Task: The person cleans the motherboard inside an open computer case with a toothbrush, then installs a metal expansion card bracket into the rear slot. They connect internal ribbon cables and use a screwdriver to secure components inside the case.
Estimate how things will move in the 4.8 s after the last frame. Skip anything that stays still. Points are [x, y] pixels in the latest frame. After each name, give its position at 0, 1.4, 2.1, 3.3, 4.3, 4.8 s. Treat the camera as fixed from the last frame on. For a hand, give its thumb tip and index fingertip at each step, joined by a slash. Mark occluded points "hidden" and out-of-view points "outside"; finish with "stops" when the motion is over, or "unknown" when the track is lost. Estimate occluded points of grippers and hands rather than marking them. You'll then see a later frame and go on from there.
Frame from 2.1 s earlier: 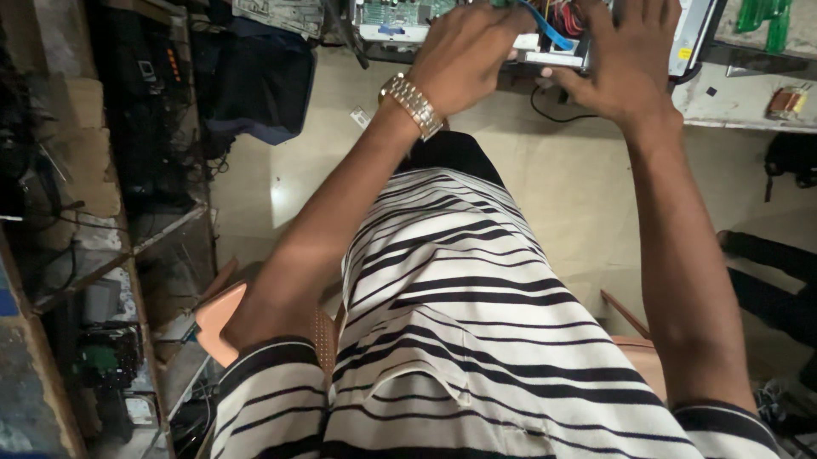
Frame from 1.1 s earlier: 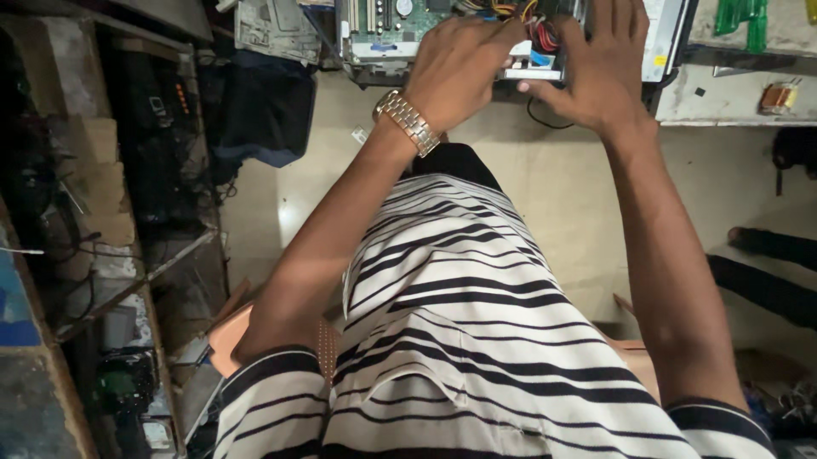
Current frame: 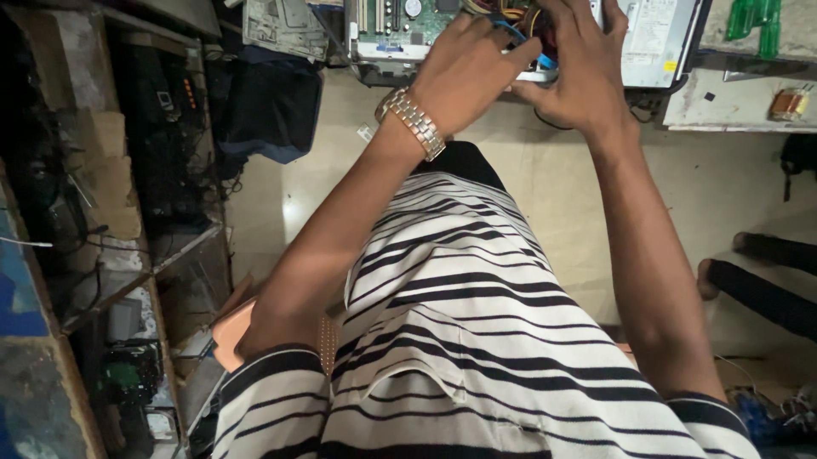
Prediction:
open desktop computer case: [521, 26] [531, 5] outside outside outside outside
left hand: [511, 71]/[526, 46] [378, 79]/[347, 30] [371, 88]/[357, 45] [376, 91]/[360, 45] [378, 101]/[363, 65] [420, 94]/[408, 55]
right hand: [513, 89]/[544, 7] [429, 58]/[445, 35] [437, 73]/[453, 59] [440, 83]/[459, 66] [471, 50]/outside unknown

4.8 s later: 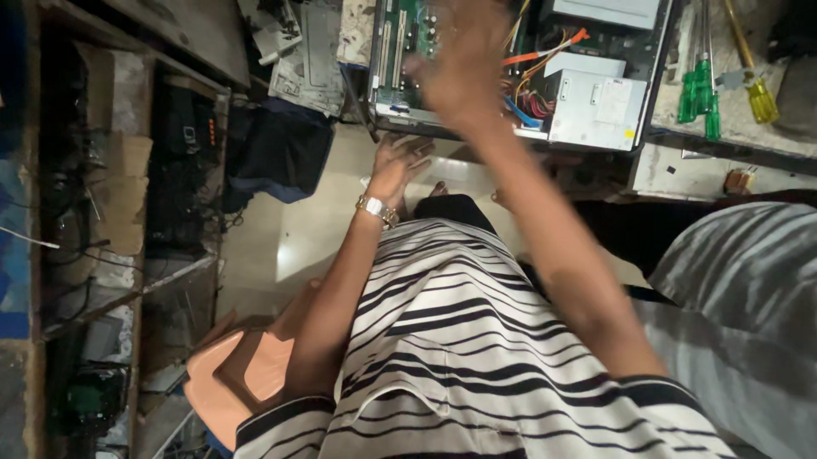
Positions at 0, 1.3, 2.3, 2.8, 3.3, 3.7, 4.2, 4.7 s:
open desktop computer case: [517, 54] [517, 54] [483, 53] [460, 61] [449, 62] [454, 60] stops
white and blue toothbrush: hidden hidden hidden hidden hidden [608, 64] [691, 126] [583, 168]
left hand: [421, 149]/[413, 116] [425, 158]/[415, 131] [323, 117]/[324, 105] [316, 117]/[310, 103] [306, 95]/[301, 86] [306, 94]/[306, 91] [309, 98]/[305, 96] [309, 107]/[305, 108]

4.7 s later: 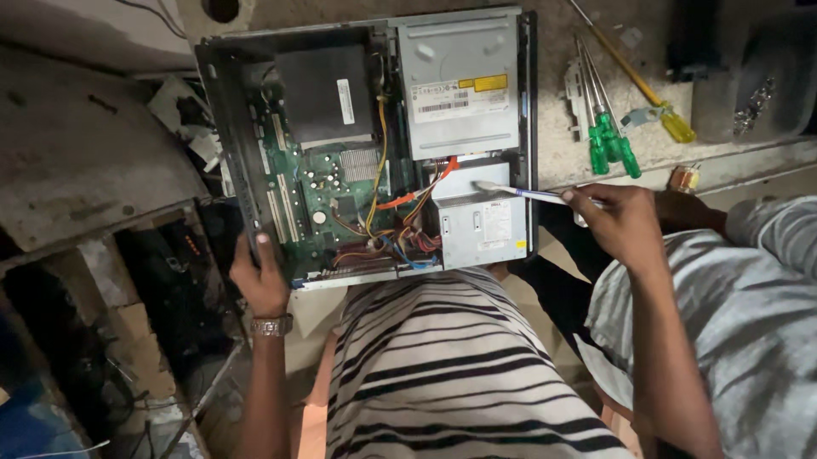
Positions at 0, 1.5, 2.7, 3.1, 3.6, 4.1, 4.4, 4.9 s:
white and blue toothbrush: [536, 195] [507, 221] [446, 176] [441, 152] [448, 185] [417, 171] [420, 137] [421, 155]
left hand: [262, 233]/[261, 226] [263, 224]/[265, 219] [275, 220]/[277, 215] [285, 220]/[267, 207] [415, 195]/[408, 163] [405, 161]/[406, 151] [405, 162]/[404, 151] [402, 161]/[400, 156]
right hand: [572, 199]/[574, 197] [551, 237]/[547, 233] [475, 188]/[484, 189] [473, 168]/[485, 170] [472, 213]/[477, 196] [432, 204]/[433, 181] [430, 180]/[431, 144] [434, 190]/[439, 183]

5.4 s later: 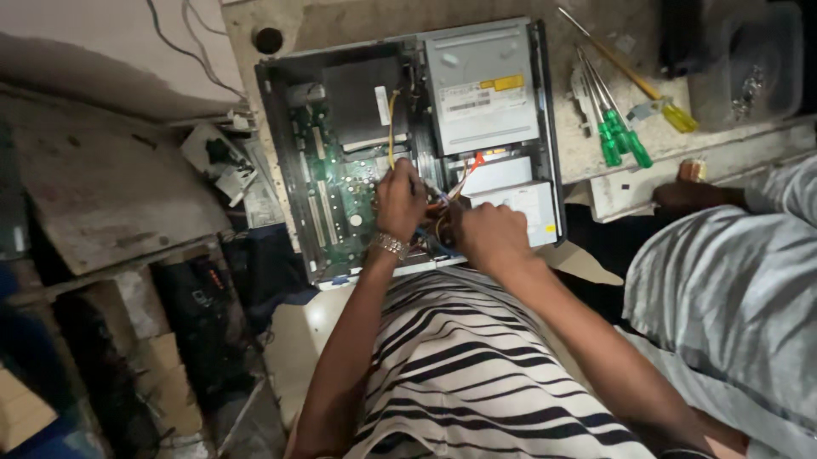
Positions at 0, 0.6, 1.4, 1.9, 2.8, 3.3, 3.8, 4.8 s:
white and blue toothbrush: [440, 195] [508, 167] [544, 131] [427, 181] [447, 104] [445, 91] [439, 88] [635, 87]
left hand: [417, 179]/[411, 177] [421, 178]/[416, 174] [452, 195]/[448, 159] [506, 233]/[501, 193] [503, 238]/[497, 191] [502, 237]/[492, 195] [496, 234]/[487, 196] [481, 238]/[477, 189]
right hand: [462, 230]/[459, 218] [528, 177]/[523, 166] [569, 144]/[571, 139] [456, 176]/[438, 165] [475, 122]/[468, 100] [464, 122]/[473, 131] [449, 111]/[451, 123] [634, 101]/[645, 102]

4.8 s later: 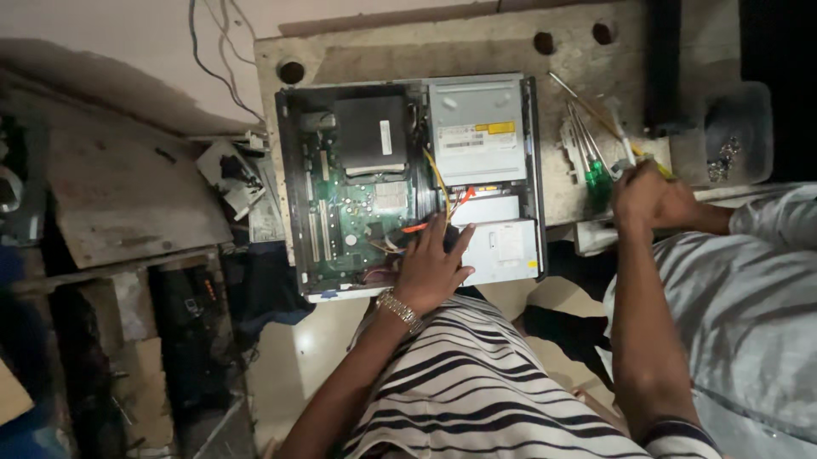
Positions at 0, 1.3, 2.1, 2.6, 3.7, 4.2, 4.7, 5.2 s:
open desktop computer case: [411, 185] [420, 185] [434, 171] [436, 187] [410, 165] [411, 172] [403, 144] [403, 144]
left hand: [473, 272]/[472, 225] [284, 184]/[265, 175] [257, 238]/[248, 246] [264, 260]/[252, 272] [272, 148]/[263, 149] [283, 144]/[276, 147] [407, 223]/[395, 220] [415, 229]/[408, 212]
right hand: [625, 156]/[635, 158] [559, 136]/[537, 135] [610, 188]/[591, 158] [612, 203]/[597, 170] [545, 77]/[513, 79] [532, 72]/[500, 82] [299, 256]/[327, 229] [309, 352]/[303, 303]

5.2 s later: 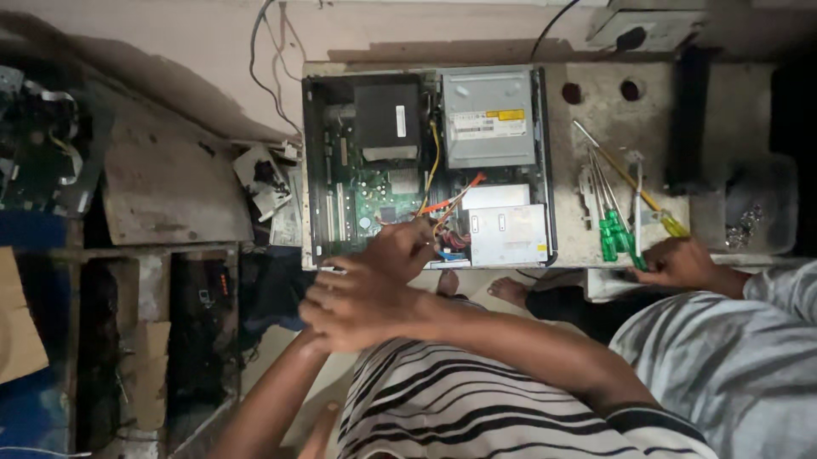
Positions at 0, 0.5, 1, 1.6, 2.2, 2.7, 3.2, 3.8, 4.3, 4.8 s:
white and blue toothbrush: [638, 204] [638, 204] [638, 204] [638, 204] [638, 204] [629, 194] [633, 192] [645, 171] [445, 241] [423, 211]
pair of green-handled screwdrivers: [611, 235] [611, 235] [611, 235] [611, 235] [611, 235] [605, 225] [627, 221] [629, 221] [483, 277] [454, 279]
left hand: [426, 253]/[422, 236] [421, 233]/[403, 190] [412, 238]/[402, 203] [407, 238]/[397, 207] [400, 244]/[392, 218] [398, 241]/[391, 214] [397, 239]/[391, 211] [441, 261]/[439, 232] [456, 238]/[471, 248] [446, 237]/[436, 239]
right hand: [306, 357]/[308, 309] [451, 220]/[468, 180] [452, 222]/[461, 185] [453, 223]/[462, 187] [586, 225]/[603, 215] [591, 231]/[609, 218] [602, 213]/[633, 211] [595, 216]/[608, 222] [469, 305]/[471, 258] [613, 238]/[623, 232]

